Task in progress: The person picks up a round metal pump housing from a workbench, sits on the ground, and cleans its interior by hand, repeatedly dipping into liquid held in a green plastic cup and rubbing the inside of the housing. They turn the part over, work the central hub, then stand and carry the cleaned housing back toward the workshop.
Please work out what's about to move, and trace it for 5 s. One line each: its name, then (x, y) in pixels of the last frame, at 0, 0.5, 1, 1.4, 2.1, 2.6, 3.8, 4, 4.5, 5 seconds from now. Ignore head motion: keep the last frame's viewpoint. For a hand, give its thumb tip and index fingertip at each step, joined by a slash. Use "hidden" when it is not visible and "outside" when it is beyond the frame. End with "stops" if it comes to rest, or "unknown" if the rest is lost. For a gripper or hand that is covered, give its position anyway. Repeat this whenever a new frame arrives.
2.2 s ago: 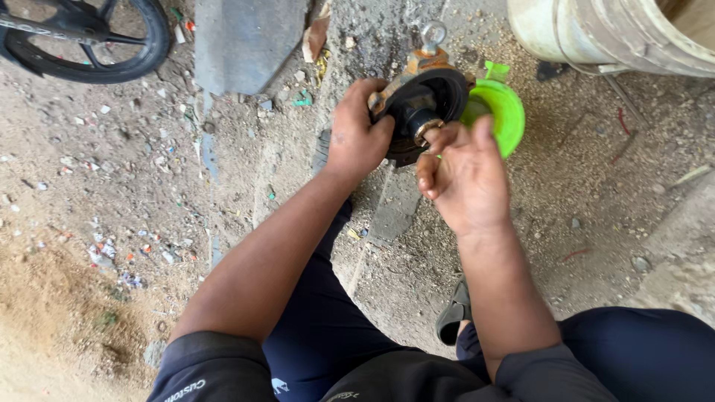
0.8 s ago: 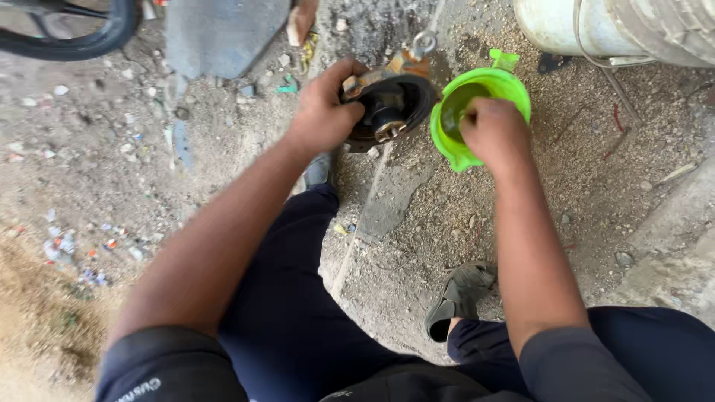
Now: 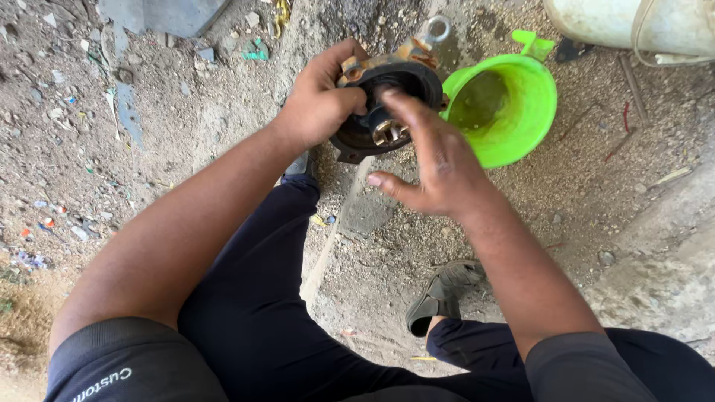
round metal pump housing: (387, 104) (391, 109) (386, 118) (386, 126) (386, 128) (390, 111) (345, 115) (352, 113) (362, 107) (360, 98)
left hand: (362, 102)/(363, 77) (362, 113)/(364, 84) (355, 119)/(354, 94) (370, 107)/(363, 92) (401, 81)/(375, 100) (382, 67)/(359, 88) (336, 89)/(314, 110) (333, 81)/(314, 111) (322, 79)/(331, 100) (294, 68)/(316, 86)
right hand: (373, 182)/(396, 101) (383, 215)/(401, 113) (475, 131)/(483, 109) (476, 108)/(482, 105) (394, 145)/(392, 130) (383, 140)/(390, 115) (359, 139)/(361, 105) (379, 130)/(389, 88) (456, 103)/(464, 103) (371, 218)/(374, 158)

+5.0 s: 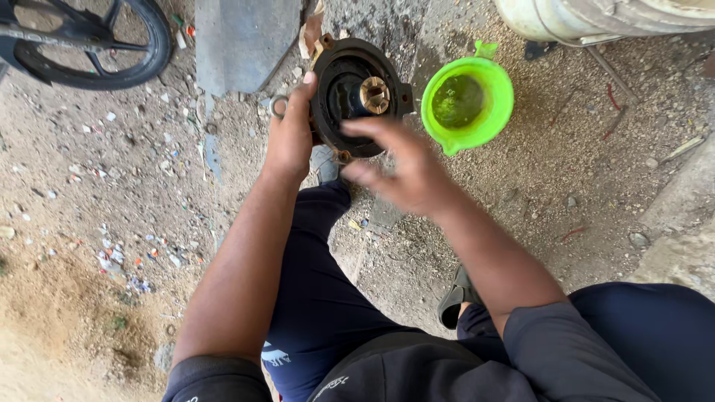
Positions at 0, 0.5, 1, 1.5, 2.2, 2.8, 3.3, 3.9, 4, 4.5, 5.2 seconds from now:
round metal pump housing: (355, 97) (347, 96) (349, 97) (348, 118) (341, 114) (363, 109) (357, 90) (345, 101) (344, 99) (365, 81) (355, 56)
left hand: (305, 80)/(325, 94) (285, 79)/(315, 77) (294, 100)/(311, 100) (294, 113)/(313, 101) (290, 115)/(302, 102) (309, 104)/(334, 108) (291, 96)/(322, 88) (271, 91)/(310, 81) (268, 91)/(308, 82) (300, 67)/(349, 58) (293, 38)/(312, 45)
right hand: (356, 168)/(357, 128) (330, 230)/(329, 152) (299, 208)/(325, 160) (321, 238)/(343, 181) (448, 125)/(453, 122) (358, 164)/(350, 124) (334, 176)/(331, 150) (352, 214)/(360, 175) (368, 185)/(379, 150) (407, 83)/(411, 68) (417, 57)/(413, 55)

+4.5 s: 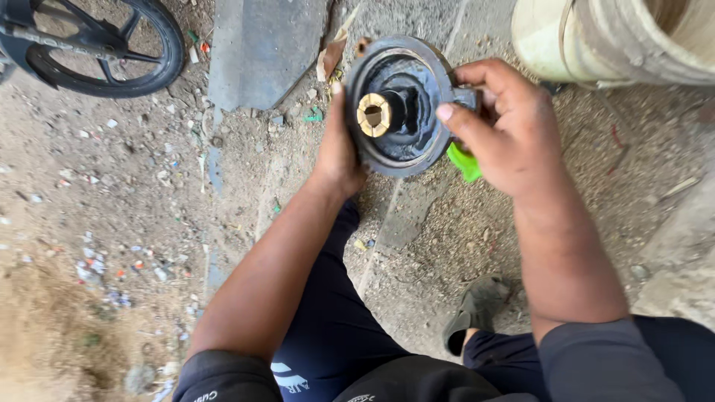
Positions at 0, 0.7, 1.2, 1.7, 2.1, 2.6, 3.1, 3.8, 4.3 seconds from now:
round metal pump housing: (400, 106) (385, 82) (326, 77) (340, 82) (347, 92) (379, 126) (376, 118) (381, 119) (399, 106)
left hand: (335, 89)/(381, 84) (331, 61)/(344, 69) (345, 88)/(304, 83) (371, 91)/(328, 74) (372, 103)/(331, 82) (331, 106)/(331, 98) (337, 96)/(337, 89) (327, 98)/(327, 83) (348, 82)/(352, 72)
right hand: (448, 110)/(452, 96) (443, 88)/(437, 85) (296, 151)/(312, 106) (310, 147)/(313, 119) (332, 136)/(342, 106) (418, 163)/(436, 114) (470, 140)/(474, 125) (483, 135)/(477, 141) (376, 192)/(396, 184)

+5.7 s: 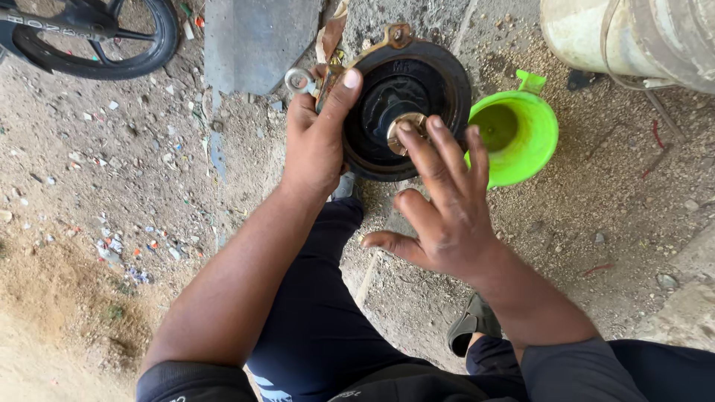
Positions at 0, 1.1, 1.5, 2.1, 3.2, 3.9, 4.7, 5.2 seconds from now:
round metal pump housing: (402, 108) (398, 125) (395, 135) (375, 106) (425, 149) (427, 143) (427, 145) (427, 139)
left hand: (347, 79)/(353, 67) (345, 96)/(350, 87) (345, 107)/(348, 97) (326, 75)/(335, 66) (402, 114)/(399, 126) (406, 118)/(402, 121) (405, 117)/(395, 126) (411, 109)/(398, 123)
right hand: (364, 240)/(411, 204) (490, 128)/(501, 116) (478, 128)/(474, 129) (504, 132)/(501, 120) (423, 191)/(414, 161) (413, 197)/(411, 161) (454, 197)/(457, 180) (499, 136)/(504, 134)

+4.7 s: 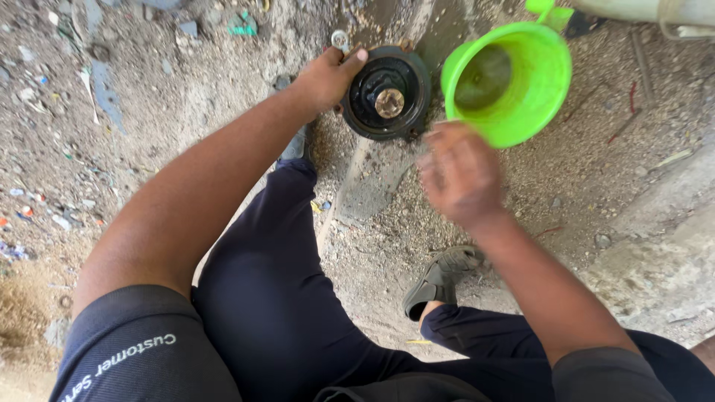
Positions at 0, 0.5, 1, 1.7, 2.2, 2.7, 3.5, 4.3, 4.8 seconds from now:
round metal pump housing: (385, 93) (385, 85) (387, 83) (386, 80) (363, 125) outside outside (342, 34) (325, 52)
left hand: (362, 53)/(347, 65) (370, 43)/(350, 62) (365, 48)/(345, 60) (386, 40)/(365, 49) (349, 116)/(328, 109) outside outside outside (137, 24)/outside
right hand: (424, 159)/(429, 137) (474, 86)/(478, 84) (369, 151)/(377, 106) (378, 102)/(380, 66) (388, 154)/(363, 129) (426, 121)/(355, 53) (336, 155)/(329, 80) (303, 249)/(330, 127) (297, 259)/(312, 164)

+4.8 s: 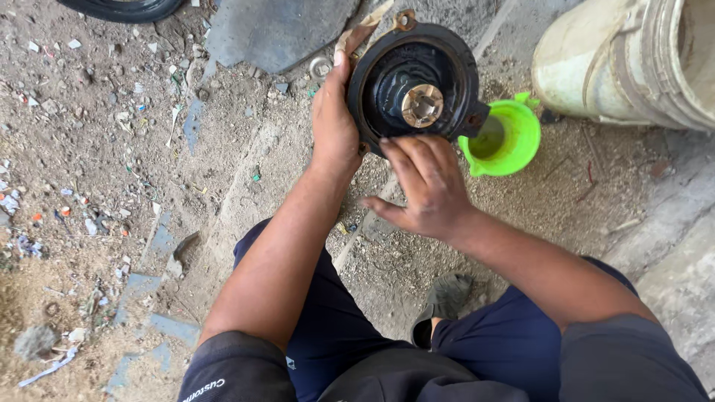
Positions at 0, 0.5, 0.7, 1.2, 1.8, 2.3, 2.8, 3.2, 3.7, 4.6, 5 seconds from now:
round metal pump housing: (412, 89) (423, 92) (412, 82) (392, 89) (391, 107) (411, 133) (428, 114) (421, 108) (394, 106) (412, 77) (416, 72)
left hand: (333, 59)/(370, 58) (349, 64)/(387, 71) (336, 58)/(371, 55) (316, 63)/(353, 63) (323, 70)/(354, 79) (359, 89)/(386, 105) (368, 89)/(390, 102) (356, 72)/(387, 78) (322, 67)/(357, 77) (351, 58)/(366, 20) (360, 76)/(369, 13)
right hand: (370, 201)/(392, 145) (381, 196)/(403, 147) (386, 186)/(390, 146) (386, 204)/(383, 163) (428, 191)/(436, 88) (432, 209)/(426, 85) (365, 222)/(385, 111) (378, 222)/(380, 142) (455, 120)/(460, 88) (485, 70)/(475, 54) (489, 61)/(482, 44)

